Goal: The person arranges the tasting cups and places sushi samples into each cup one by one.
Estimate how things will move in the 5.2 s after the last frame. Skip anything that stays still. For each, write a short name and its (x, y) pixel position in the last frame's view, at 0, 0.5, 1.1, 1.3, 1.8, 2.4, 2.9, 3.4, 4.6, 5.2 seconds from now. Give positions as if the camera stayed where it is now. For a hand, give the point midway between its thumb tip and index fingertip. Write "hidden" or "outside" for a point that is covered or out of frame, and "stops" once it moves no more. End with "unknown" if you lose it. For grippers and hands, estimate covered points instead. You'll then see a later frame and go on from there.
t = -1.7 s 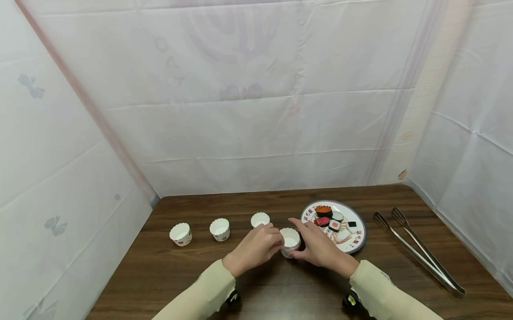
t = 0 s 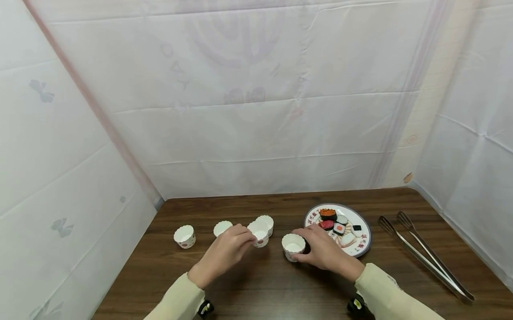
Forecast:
white paper tasting cup: (258, 234) (236, 237) (207, 246) (195, 251) (171, 262) (168, 266) stops
left hand: (248, 243) (226, 247) (197, 256) (184, 260) (162, 273) (156, 278) (156, 278) (156, 278) (180, 256) (209, 243)

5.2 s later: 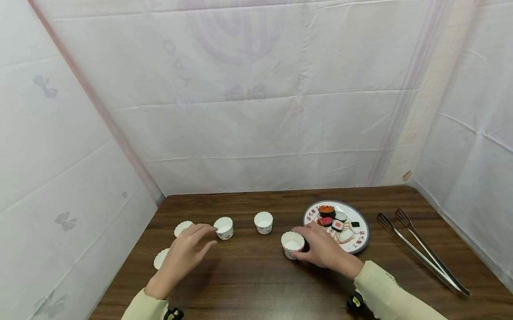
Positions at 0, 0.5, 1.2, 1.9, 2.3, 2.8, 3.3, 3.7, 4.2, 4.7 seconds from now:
white paper tasting cup: (293, 243) (292, 245) (292, 246) (293, 247) (293, 247) (293, 247) (293, 246) (290, 243) (285, 237) (276, 235)
left hand: (209, 238) (235, 234) (268, 241) (280, 253) (279, 254) (279, 254) (278, 254) (277, 252) (273, 248) (266, 248)

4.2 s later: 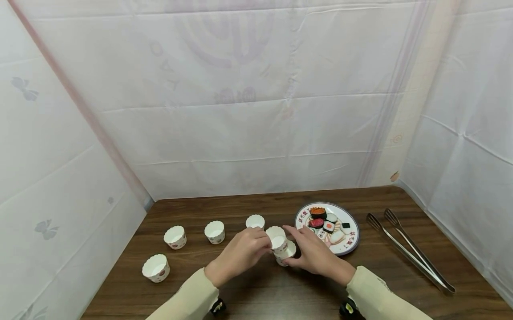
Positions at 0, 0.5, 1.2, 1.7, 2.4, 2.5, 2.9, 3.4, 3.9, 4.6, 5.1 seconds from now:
white paper tasting cup: (277, 239) (267, 238) (248, 239) (227, 243) (206, 250) (204, 251) (201, 254) (201, 258) stops
left hand: (265, 251) (258, 251) (238, 252) (219, 254) (194, 264) (192, 265) (188, 268) (188, 272) (189, 273) (189, 270) (196, 264)

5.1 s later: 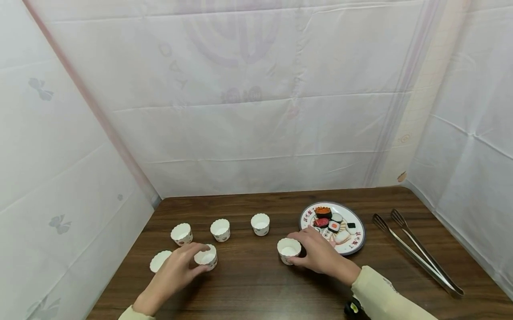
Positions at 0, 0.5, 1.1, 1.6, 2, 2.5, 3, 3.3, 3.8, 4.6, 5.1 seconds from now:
white paper tasting cup: (289, 249) (291, 250) (297, 250) (300, 252) (303, 252) (304, 252) (306, 252) (305, 252) (306, 252) (304, 250) (296, 242)
white paper tasting cup: (289, 252) (291, 252) (297, 253) (300, 254) (303, 255) stops
left hand: (202, 260) (226, 249) (257, 248) (276, 252) (286, 255) (289, 258) (290, 258) (290, 258) (290, 258) (289, 256) (283, 252)
right hand: (281, 250) (283, 250) (288, 249) (292, 248) (293, 250) (295, 250) (296, 250) (296, 250) (296, 250) (296, 246) (297, 252)

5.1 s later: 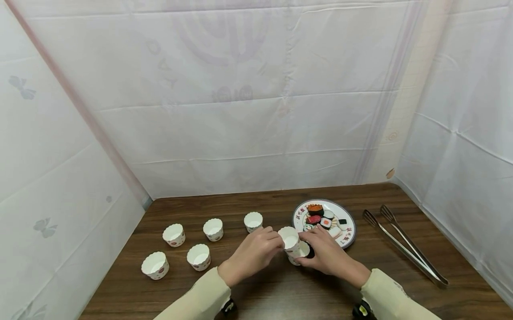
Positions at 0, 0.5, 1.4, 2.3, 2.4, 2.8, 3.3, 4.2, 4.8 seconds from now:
white paper tasting cup: (289, 239) (273, 236) (247, 244) (241, 254) (241, 254) (241, 255) (242, 255) (249, 256) (252, 256)
white paper tasting cup: (298, 253) (297, 252) (298, 251) (297, 251) (297, 251) (297, 251) (297, 251) (283, 241) (278, 234)
left hand: (277, 250) (261, 247) (235, 253) (228, 262) (229, 263) (228, 264) (229, 266) (240, 268) (243, 268)

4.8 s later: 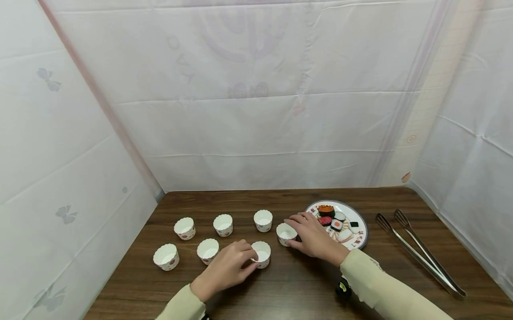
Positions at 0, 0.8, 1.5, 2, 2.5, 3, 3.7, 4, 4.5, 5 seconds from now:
metal tongs: (420, 253) (420, 253) (420, 253) (420, 253) (420, 253) (420, 253) (411, 246) (411, 246) (412, 241) (402, 230)
left hand: (251, 265) (252, 264) (229, 248) (193, 242) (166, 244) (156, 250) (158, 258) stops
right hand: (279, 232) (280, 232) (314, 223) (351, 225) (380, 232) (398, 242) (407, 244) (408, 244) (410, 238) (401, 234)

